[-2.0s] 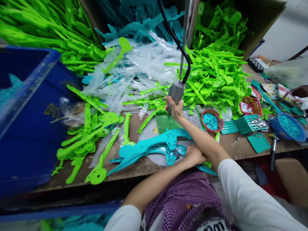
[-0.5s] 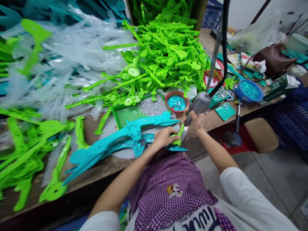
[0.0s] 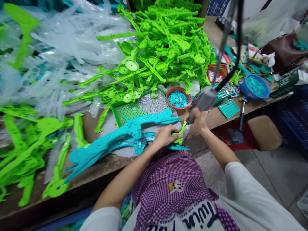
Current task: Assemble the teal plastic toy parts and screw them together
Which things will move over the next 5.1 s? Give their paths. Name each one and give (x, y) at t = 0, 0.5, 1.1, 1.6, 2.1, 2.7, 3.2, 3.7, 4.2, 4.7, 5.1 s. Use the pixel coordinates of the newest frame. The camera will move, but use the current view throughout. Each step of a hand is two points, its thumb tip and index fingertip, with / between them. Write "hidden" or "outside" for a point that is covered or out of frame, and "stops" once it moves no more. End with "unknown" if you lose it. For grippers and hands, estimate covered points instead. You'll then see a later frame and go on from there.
grey hanging electric screwdriver: (202, 104) (203, 111) (204, 120) (204, 122) (172, 98) (138, 73) hidden hidden hidden hidden hidden
teal plastic top shell: (128, 128) (128, 128) (128, 128) (128, 128) (128, 128) (128, 128) (128, 128) (128, 128) (136, 124) stops
teal plastic bottom shell: (139, 142) (140, 140) (143, 138) (142, 139) (141, 139) (141, 137) (145, 136) (144, 137) stops
lime green plastic arm with disc: (181, 133) (180, 131) (184, 128) (184, 126) (184, 123) (182, 135) (184, 128) (184, 128) (179, 132) stops
left hand: (180, 136)/(179, 132) (181, 136)/(179, 132) (183, 131)/(181, 128) (182, 131)/(181, 130) (181, 131)/(180, 130) (178, 139)/(180, 127) (164, 142)/(166, 133) unknown

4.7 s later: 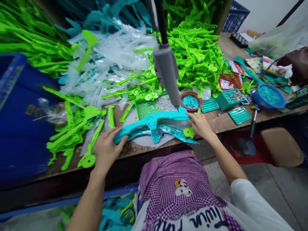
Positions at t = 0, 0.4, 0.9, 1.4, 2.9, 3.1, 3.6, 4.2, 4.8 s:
teal plastic top shell: (151, 120) (151, 120) (146, 115) (142, 116) stops
left hand: (127, 136)/(124, 129) (119, 133)/(116, 127) (119, 131)/(114, 127) (153, 125)/(159, 121) (160, 129)/(158, 124) stops
right hand: (188, 121)/(185, 116) (193, 125)/(191, 116) (163, 137)/(163, 136) (162, 127)/(161, 127) (170, 132)/(168, 131) (172, 134)/(170, 132) (178, 130)/(174, 128) (163, 124)/(162, 122) (163, 126)/(160, 127)

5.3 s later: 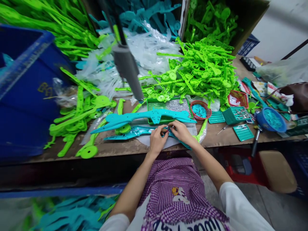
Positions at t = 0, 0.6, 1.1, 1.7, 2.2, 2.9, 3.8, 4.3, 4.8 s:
left hand: (167, 132)/(167, 127) (167, 132)/(167, 127) (167, 132)/(167, 127) (166, 132)/(167, 127) (166, 133)/(169, 126) (166, 139)/(170, 135) (166, 144)/(171, 136) (162, 145)/(171, 141) (165, 144)/(170, 136)
right hand: (171, 128)/(166, 126) (170, 129)/(165, 126) (170, 130)/(169, 129) (170, 129)/(170, 130) (168, 131)/(169, 131) (169, 131)/(170, 131) (169, 131)/(170, 132) (176, 123)/(176, 117) (179, 120)/(180, 112)

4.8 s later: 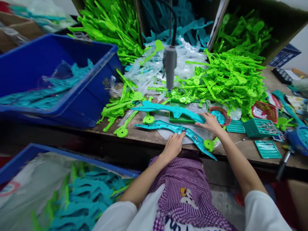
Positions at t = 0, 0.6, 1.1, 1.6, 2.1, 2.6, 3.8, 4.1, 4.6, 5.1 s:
teal plastic top shell: (176, 111) (184, 114) (180, 122) (180, 123) (179, 126) (179, 129) (179, 129) (179, 128) (178, 130) (178, 133)
teal plastic bottom shell: (178, 130) (179, 130) (179, 132) (180, 131) (178, 133) (179, 135) (178, 134) (179, 133) (178, 135) (178, 137)
left hand: (179, 141)/(185, 134) (178, 142)/(185, 136) (179, 145)/(187, 139) (183, 144)/(188, 139) (181, 144)/(187, 140) (189, 148)/(189, 139) (181, 147)/(186, 143) (181, 141)/(183, 137) (171, 147)/(171, 143) (168, 133)/(170, 126)
right hand: (196, 122)/(198, 114) (206, 127)/(207, 119) (203, 134)/(205, 123) (202, 136)/(205, 125) (203, 139)/(203, 132) (203, 139)/(202, 137) (200, 143)/(197, 138) (199, 143)/(196, 138) (200, 143)/(196, 139) (201, 145)/(198, 140)

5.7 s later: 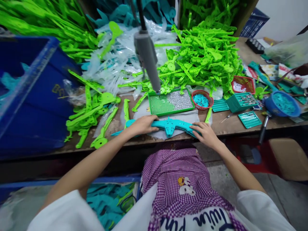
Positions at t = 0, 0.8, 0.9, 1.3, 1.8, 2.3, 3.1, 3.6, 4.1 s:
teal plastic top shell: (169, 126) (169, 127) (169, 127) (164, 127) stops
teal plastic bottom shell: (169, 130) (169, 131) (169, 131) (164, 131) stops
left hand: (158, 129)/(159, 121) (162, 129)/(164, 121) (162, 130)/(164, 121) (159, 128)/(161, 117) (120, 140)/(117, 137) (133, 140)/(133, 139) (125, 141)/(124, 139) (134, 140)/(131, 138) (156, 131)/(158, 126)
right hand: (192, 131)/(189, 128) (193, 133)/(189, 129) (193, 133)/(189, 129) (162, 130)/(159, 122) (164, 128)/(161, 124) (163, 128)/(161, 124) (164, 131)/(160, 125) stops

